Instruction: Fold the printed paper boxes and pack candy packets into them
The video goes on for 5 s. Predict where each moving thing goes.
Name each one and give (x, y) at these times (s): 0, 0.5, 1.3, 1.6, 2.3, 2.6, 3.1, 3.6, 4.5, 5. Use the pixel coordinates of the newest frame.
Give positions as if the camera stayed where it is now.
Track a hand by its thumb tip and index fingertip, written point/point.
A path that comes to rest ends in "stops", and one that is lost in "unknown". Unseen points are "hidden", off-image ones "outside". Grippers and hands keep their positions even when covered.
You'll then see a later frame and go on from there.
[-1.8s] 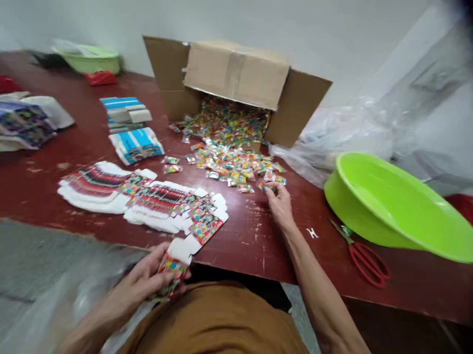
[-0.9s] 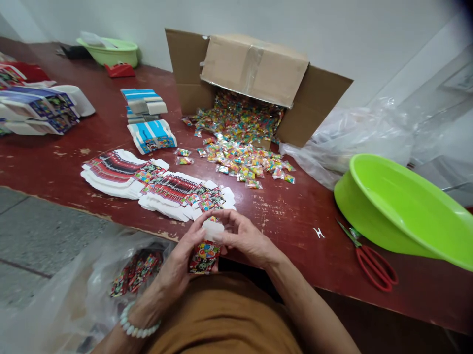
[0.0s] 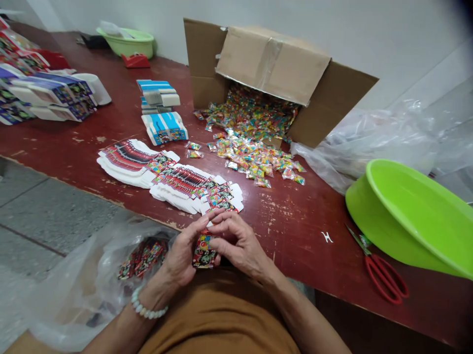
colorful printed paper box: hidden (222, 213) (225, 215) (228, 236) (236, 228) (240, 231) (225, 214) (326, 239) (235, 228) (237, 236)
left hand: (213, 218)/(224, 209) (183, 232)/(176, 217) (217, 224)/(212, 221) (226, 229)/(239, 234) (241, 246)/(242, 228) (248, 235)/(248, 230) (228, 207)/(236, 203) (202, 227)/(202, 199) (232, 241)/(234, 215) (239, 247)/(244, 220)
right hand: (208, 241)/(208, 237) (225, 211)/(241, 198) (245, 198)/(243, 202) (242, 205)/(239, 206) (233, 227)/(235, 191) (238, 222)/(238, 193) (239, 218)/(239, 201) (277, 243)/(273, 247) (248, 237)/(246, 240) (240, 235)/(247, 206)

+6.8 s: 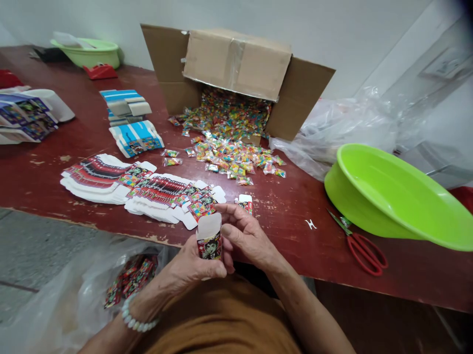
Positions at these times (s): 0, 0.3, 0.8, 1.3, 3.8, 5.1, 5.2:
colorful printed paper box: (210, 246) (210, 240) (214, 244) (207, 252) (178, 264) (200, 250) (201, 252)
left hand: (231, 272)/(228, 255) (231, 241)/(226, 240) (210, 231)/(207, 224) (210, 236)/(204, 221) (188, 261)/(194, 251) (205, 216)/(216, 211) (198, 212)/(217, 213)
right hand: (220, 227)/(215, 210) (216, 232)/(214, 231) (217, 225)/(219, 220) (216, 232)/(220, 233) (256, 168)/(258, 172) (210, 231)/(210, 232) (207, 232)/(208, 236)

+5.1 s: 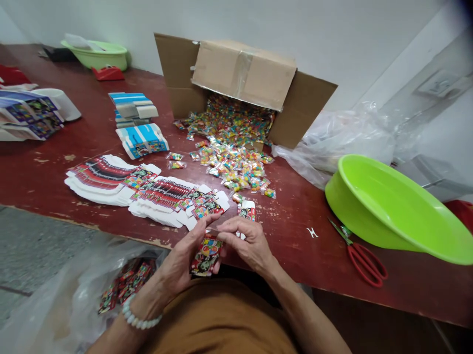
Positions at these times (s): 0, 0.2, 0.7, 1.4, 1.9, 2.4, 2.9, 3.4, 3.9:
colorful printed paper box: (247, 214) (247, 214) (247, 214) (249, 223) (229, 239) (223, 244) (228, 241) (220, 253) (210, 254)
left hand: (212, 221)/(221, 216) (205, 216)/(222, 218) (211, 225)/(219, 219) (203, 244)/(198, 226) (237, 240)/(242, 240) (241, 263)/(238, 253) (229, 239)/(214, 218) (219, 233)/(220, 231) (211, 222)/(221, 221)
right hand: (217, 236)/(217, 238) (215, 237)/(215, 241) (203, 252)/(201, 247) (244, 220)/(253, 207) (241, 223)/(245, 218) unknown

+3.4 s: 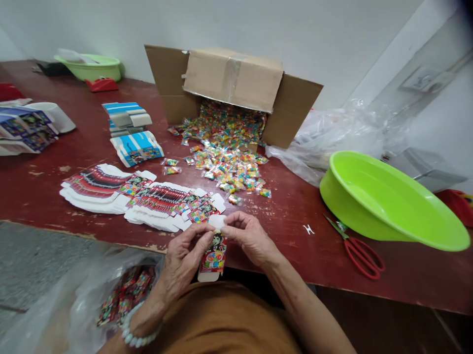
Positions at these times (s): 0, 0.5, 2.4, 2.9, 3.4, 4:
colorful printed paper box: (214, 254) (204, 255) hidden (191, 258) (186, 266) (187, 267)
small clear candy packet: (234, 200) (234, 200) (236, 203) (200, 247) hidden hidden
left hand: (214, 235)/(215, 233) (205, 224)/(216, 224) unknown
right hand: (221, 231)/(224, 224) (211, 235)/(213, 235) (236, 206)/(240, 205) (206, 246)/(200, 240) (196, 245)/(201, 229) (201, 242)/(194, 236)

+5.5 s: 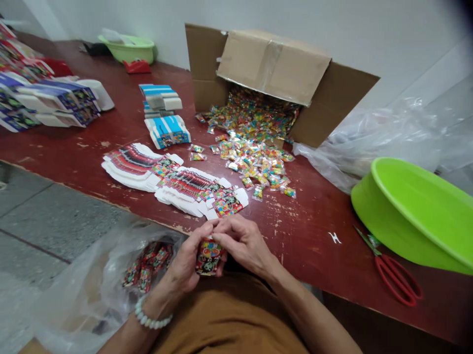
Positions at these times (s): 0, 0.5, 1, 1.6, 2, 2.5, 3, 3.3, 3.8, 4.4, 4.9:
colorful printed paper box: hidden hidden hidden hidden hidden (228, 203) (236, 207) (240, 215) (243, 230) (261, 237) (276, 241)
colorful printed paper box: hidden hidden hidden hidden hidden hidden hidden hidden hidden (245, 231) (238, 239)
left hand: (217, 225)/(228, 221) (215, 219)/(229, 225) (219, 218)/(230, 222) (211, 215)/(227, 223) (205, 224)/(214, 227) (226, 217)/(217, 199) (230, 219)/(221, 203) (234, 220)/(224, 208) (243, 228)/(253, 232) (229, 226)/(238, 221) (230, 247)/(242, 231)
right hand: (213, 236)/(218, 241) (214, 232)/(219, 239) (220, 235)/(218, 239) (221, 237)/(216, 242) (223, 225)/(223, 222) (239, 205)/(245, 190) (248, 202)/(246, 194) (254, 204)/(252, 191) (236, 230)/(244, 204) (269, 216)/(271, 217) (229, 232)/(238, 221)

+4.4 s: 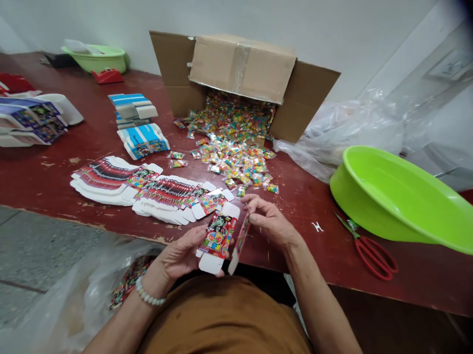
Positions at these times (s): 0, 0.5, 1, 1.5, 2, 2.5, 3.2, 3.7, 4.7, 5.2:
colorful printed paper box: (240, 239) (255, 242) stops
colorful printed paper box: (220, 236) (211, 246) (238, 230) (243, 215) stops
colorful printed paper box: hidden hidden (188, 242) (202, 255) (225, 237) (227, 246) stops
colorful printed paper box: hidden hidden hidden hidden (178, 245) (192, 247) (208, 233) (211, 254) (202, 246) (201, 252)
left hand: (206, 233)/(219, 226) (206, 255)/(221, 236) (180, 251)/(204, 228) (194, 266)/(219, 247) (167, 254)/(194, 231) (196, 254)/(207, 241) (210, 235)/(189, 215) (208, 240)/(207, 233) (198, 221)/(207, 217) (204, 224)/(215, 224)
right hand: (247, 217)/(251, 217) (208, 239)/(216, 227) (234, 221)/(237, 212) (203, 238)/(211, 233) (226, 220)/(232, 216) (187, 250)/(191, 225) (208, 224)/(203, 212) (212, 227)/(217, 230) (207, 231)/(210, 224) (206, 231)/(208, 224)

